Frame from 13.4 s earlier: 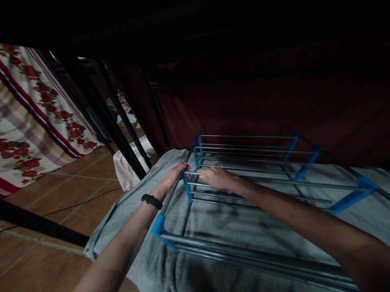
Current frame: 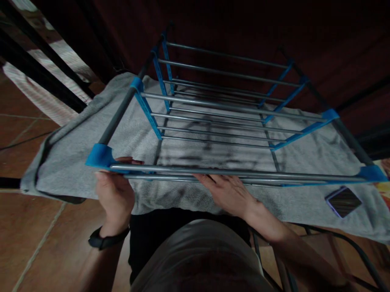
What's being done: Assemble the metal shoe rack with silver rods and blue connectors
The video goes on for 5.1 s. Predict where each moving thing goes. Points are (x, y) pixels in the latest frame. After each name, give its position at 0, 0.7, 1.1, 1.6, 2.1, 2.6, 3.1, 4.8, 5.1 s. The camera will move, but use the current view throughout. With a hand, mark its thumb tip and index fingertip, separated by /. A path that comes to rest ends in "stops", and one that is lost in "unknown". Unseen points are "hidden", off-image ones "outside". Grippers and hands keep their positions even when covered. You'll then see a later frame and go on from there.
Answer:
metal shoe rack with blue connectors: (219, 122) (217, 126) (217, 125) (221, 125) (222, 128) (225, 129) (224, 131) hidden (229, 133)
silver metal rod: (222, 178) (215, 182) (214, 185) (217, 186) (219, 186) (221, 185) (224, 186) (228, 183) (228, 183)
left hand: (96, 170)/(120, 164) (68, 167)/(118, 165) (82, 157)/(117, 165) (87, 159)/(121, 164) (89, 159)/(126, 167) (94, 160)/(131, 170) (98, 164)/(129, 167) unknown
right hand: (214, 187)/(193, 176) (184, 183)/(165, 173) (186, 181)/(161, 172) (188, 180)/(162, 170) (185, 181)/(167, 174) (181, 181)/(173, 180) (179, 177)/(179, 184) (176, 181)/(178, 179) (175, 180)/(179, 180)

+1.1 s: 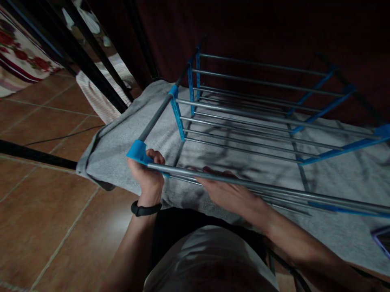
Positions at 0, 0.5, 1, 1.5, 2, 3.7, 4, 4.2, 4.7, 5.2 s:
metal shoe rack with blue connectors: (244, 132) (247, 133) (249, 135) (251, 137) (250, 139) hidden (253, 141) stops
silver metal rod: (238, 193) (241, 194) (243, 194) (245, 194) (247, 195) (251, 192) (252, 193) (252, 194) (260, 201) (260, 201)
left hand: (130, 151)/(152, 161) (132, 153)/(156, 160) (135, 153)/(159, 163) (138, 155)/(163, 166) (140, 158)/(161, 164) unknown
right hand: (209, 184)/(188, 172) (211, 184)/(189, 171) (208, 184)/(191, 175) (205, 183)/(196, 181) (203, 179)/(201, 185) (199, 182)/(200, 180) (199, 182)/(201, 182) (198, 182)/(201, 183) (202, 210)/(186, 199) (201, 179)/(191, 168)

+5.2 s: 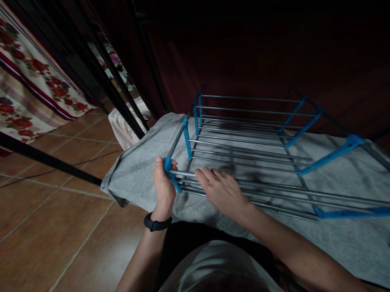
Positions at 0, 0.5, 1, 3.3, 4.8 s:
metal shoe rack with blue connectors: (247, 154) (248, 153) (248, 153) (244, 139) (250, 138)
left hand: (157, 158)/(172, 164) (159, 160)/(173, 167) (159, 161)/(174, 168) (280, 152)/(278, 150) (316, 153)/(320, 152)
right hand: (204, 182)/(197, 174) (206, 181)/(198, 177) (207, 181)/(197, 177) outside (344, 137)/(335, 140)

